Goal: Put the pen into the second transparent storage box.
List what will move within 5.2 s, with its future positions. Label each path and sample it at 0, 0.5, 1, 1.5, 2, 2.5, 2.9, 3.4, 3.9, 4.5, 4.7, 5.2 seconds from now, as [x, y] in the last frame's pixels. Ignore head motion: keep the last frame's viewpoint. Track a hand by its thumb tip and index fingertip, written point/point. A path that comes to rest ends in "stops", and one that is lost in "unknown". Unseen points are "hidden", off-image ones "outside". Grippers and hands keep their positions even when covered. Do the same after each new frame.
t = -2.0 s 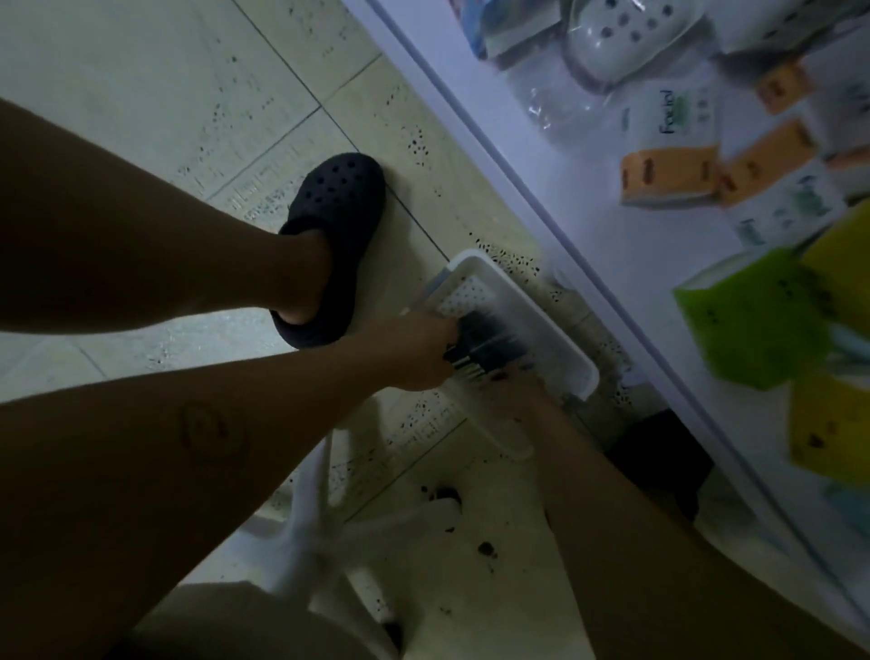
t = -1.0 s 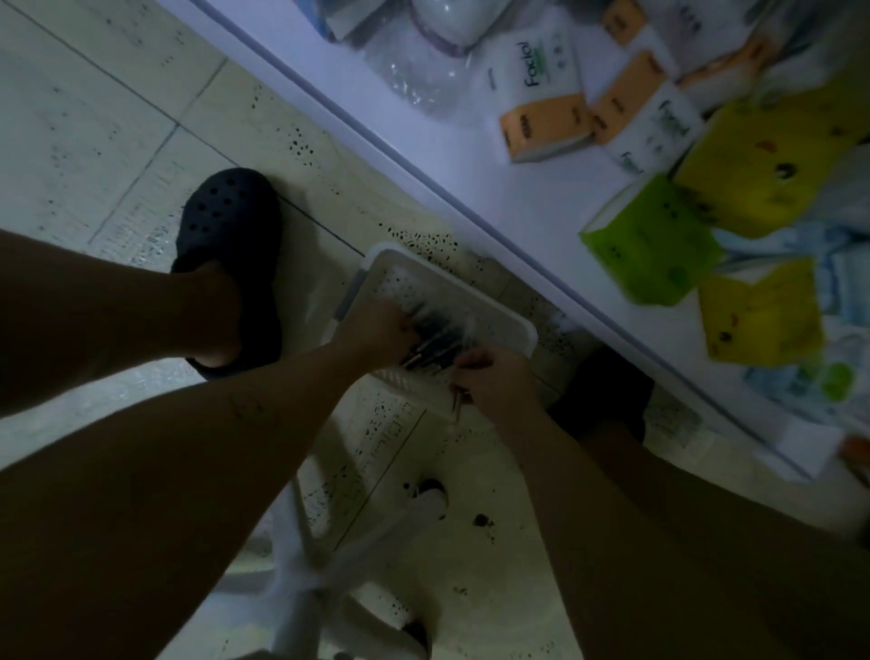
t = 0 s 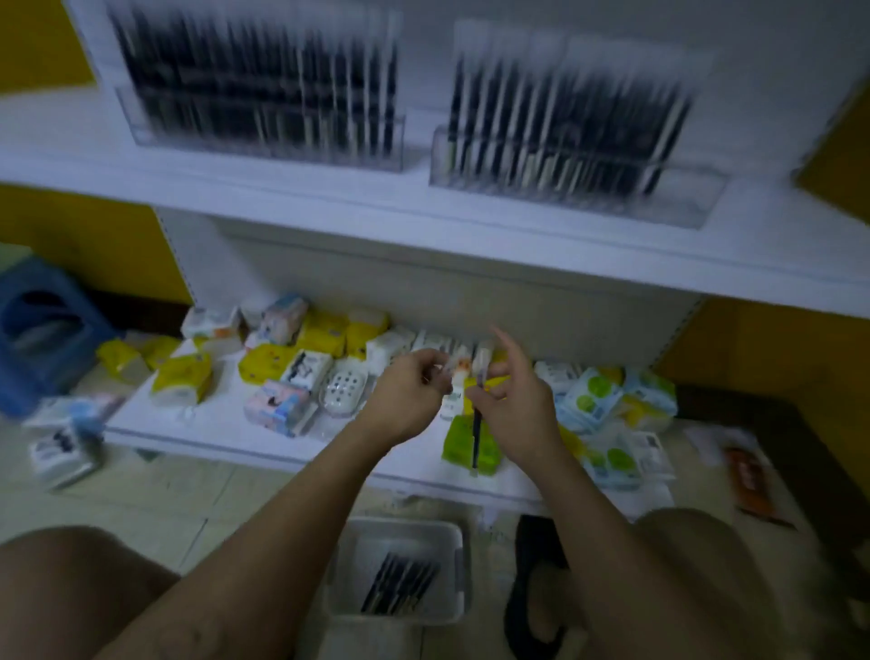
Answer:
black pen with clear cap: [478, 412] [662, 241] [830, 43] [747, 84] [739, 97] [739, 97] [739, 97] [739, 97] hidden hidden hidden hidden
black pen with clear cap: [432, 374] [600, 191] [742, 59] [713, 80] [719, 59] [713, 65] [686, 107] [675, 121] hidden hidden hidden hidden
left hand: [448, 369]/[453, 371] [628, 177]/[654, 143] outside [750, 19]/outside outside outside [720, 39]/[721, 19] [718, 50]/[706, 48] [640, 113]/[649, 79] [425, 404]/[420, 374] [399, 456]/[394, 426] [379, 528]/[372, 512]
right hand: [467, 386]/[485, 332] [623, 204]/[657, 153] [780, 34]/outside [714, 75]/[742, 25] [709, 116]/[753, 10] [713, 126]/[740, 28] [707, 138]/[748, 29] [700, 145]/[744, 29] [662, 160]/[698, 81] [447, 414]/[453, 377] [425, 473]/[429, 437] [401, 545]/[401, 532]

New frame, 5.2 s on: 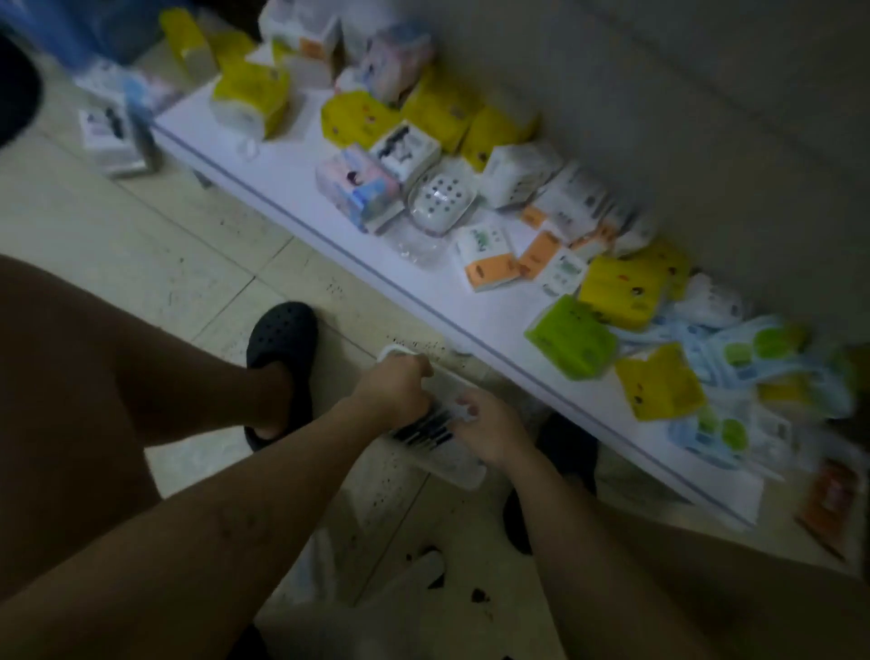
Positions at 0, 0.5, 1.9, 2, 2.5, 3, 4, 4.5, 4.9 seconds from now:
left hand: [434, 391]/[430, 367] [416, 426]/[405, 424] [415, 412]/[414, 404] [410, 410]/[413, 408] [398, 402]/[404, 400] [399, 392]/[404, 378] unknown
right hand: [451, 418]/[454, 401] [444, 441]/[442, 443] [437, 438]/[435, 433] [437, 433]/[437, 430] [440, 428]/[451, 428] [429, 421]/[440, 401] unknown

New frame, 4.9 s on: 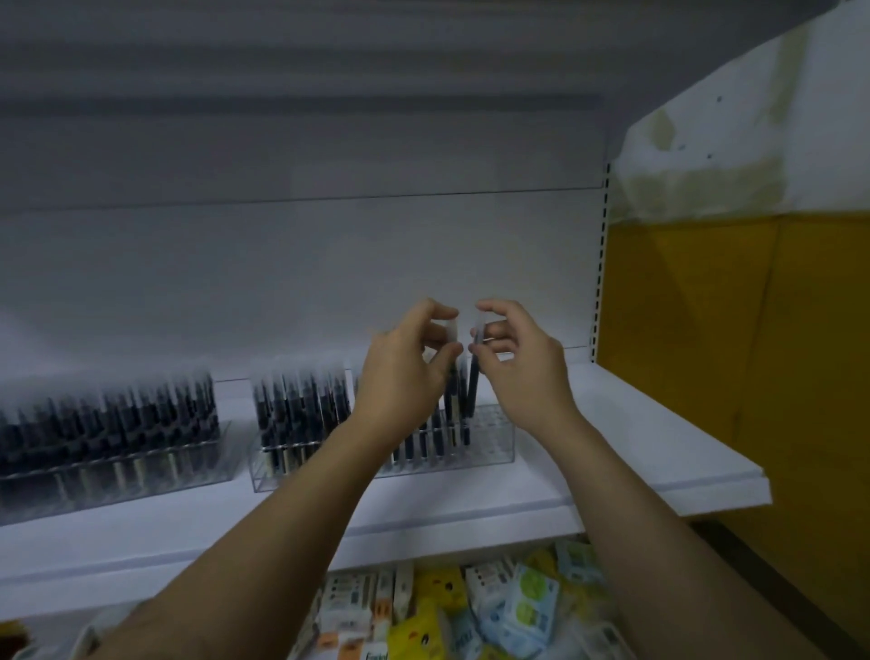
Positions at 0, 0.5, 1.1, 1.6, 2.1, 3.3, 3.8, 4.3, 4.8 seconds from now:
black pen with clear cap: [474, 370] [462, 399] [465, 403] hidden hidden hidden hidden hidden hidden
black pen with clear cap: [450, 377] [447, 385] [450, 406] hidden hidden hidden hidden hidden hidden
left hand: [460, 342]/[456, 316] [452, 345]/[445, 321] [450, 374]/[448, 337] [352, 531]/[350, 494] outside outside outside outside outside
right hand: [475, 337]/[475, 300] [466, 371]/[454, 341] [473, 411]/[471, 333] [399, 540]/[395, 497] outside outside outside outside outside

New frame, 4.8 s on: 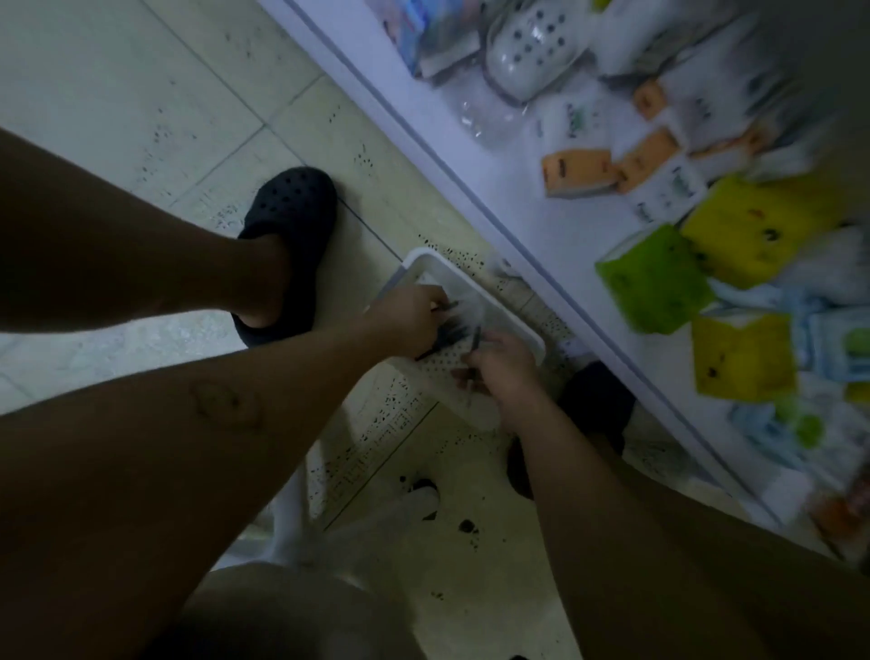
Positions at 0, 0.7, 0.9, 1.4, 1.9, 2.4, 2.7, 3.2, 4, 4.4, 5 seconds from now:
black pen with clear cap: [473, 357] outside hidden hidden hidden hidden hidden hidden hidden hidden hidden
black pen with clear cap: [438, 310] outside hidden hidden hidden hidden hidden hidden hidden hidden hidden
left hand: [441, 308]/[446, 298] outside unknown
right hand: [464, 361]/[468, 336] outside unknown

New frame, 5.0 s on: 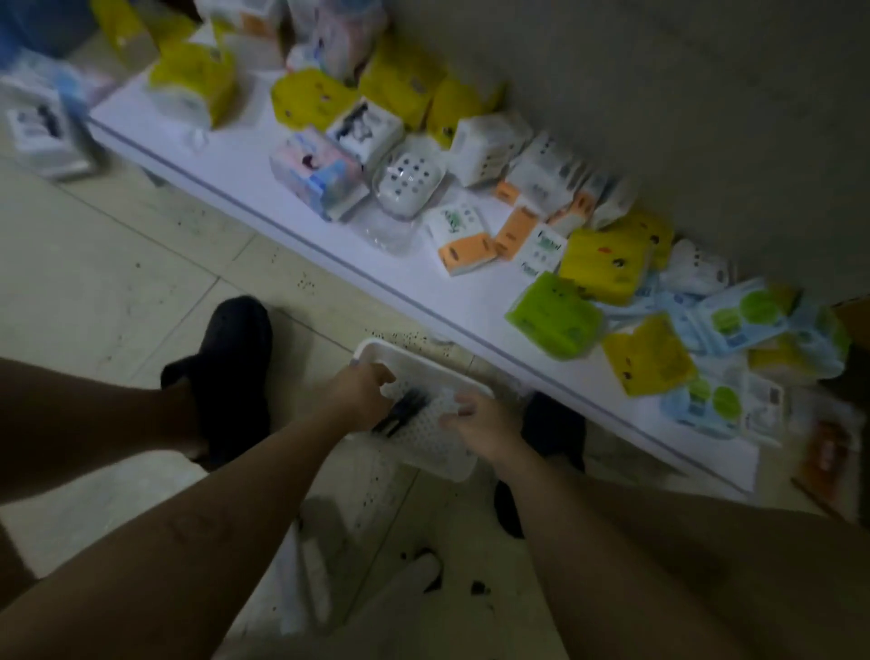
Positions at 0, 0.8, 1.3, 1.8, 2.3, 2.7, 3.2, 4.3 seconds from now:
black pen with clear cap: hidden hidden hidden [424, 433] [424, 411] [493, 365] hidden hidden
black pen with clear cap: hidden hidden [376, 390] [384, 391] [380, 369] [446, 316] hidden hidden
left hand: [392, 399]/[391, 370] [403, 432]/[406, 423] [411, 412]/[394, 422] [395, 391]/[391, 389] [394, 358]/[393, 356] [473, 310]/[468, 293] unknown
right hand: [439, 412]/[455, 391] [410, 414]/[404, 413] [410, 415]/[403, 416] [415, 429]/[421, 420] [421, 394]/[418, 393] [482, 330]/[496, 338] unknown

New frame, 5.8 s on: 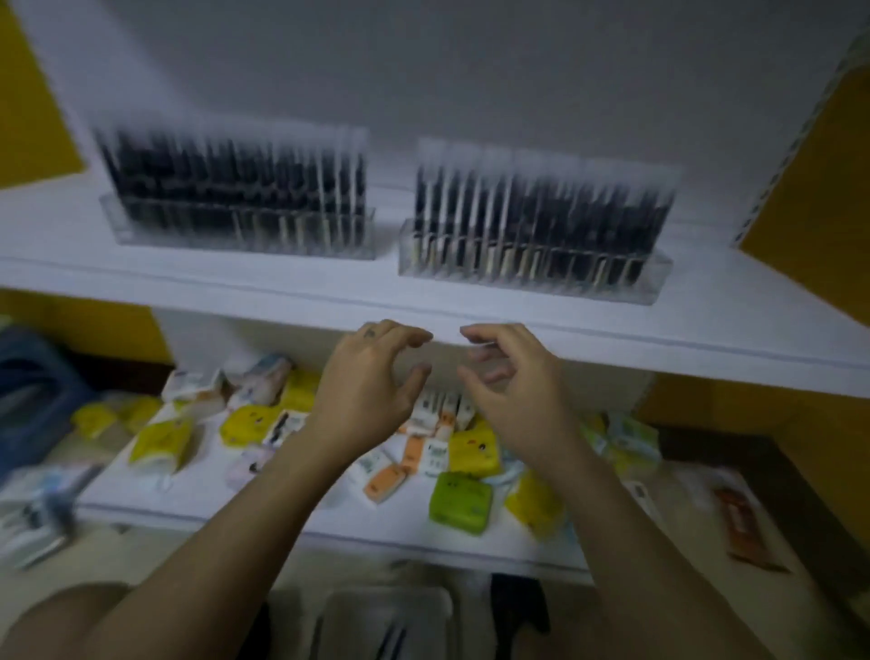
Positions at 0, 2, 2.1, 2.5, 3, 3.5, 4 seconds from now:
black pen with clear cap: [398, 644] hidden [405, 645] outside [359, 598] [424, 517] [787, 352]
black pen with clear cap: [385, 641] hidden [375, 640] [360, 634] [339, 573] [394, 475] [717, 334]

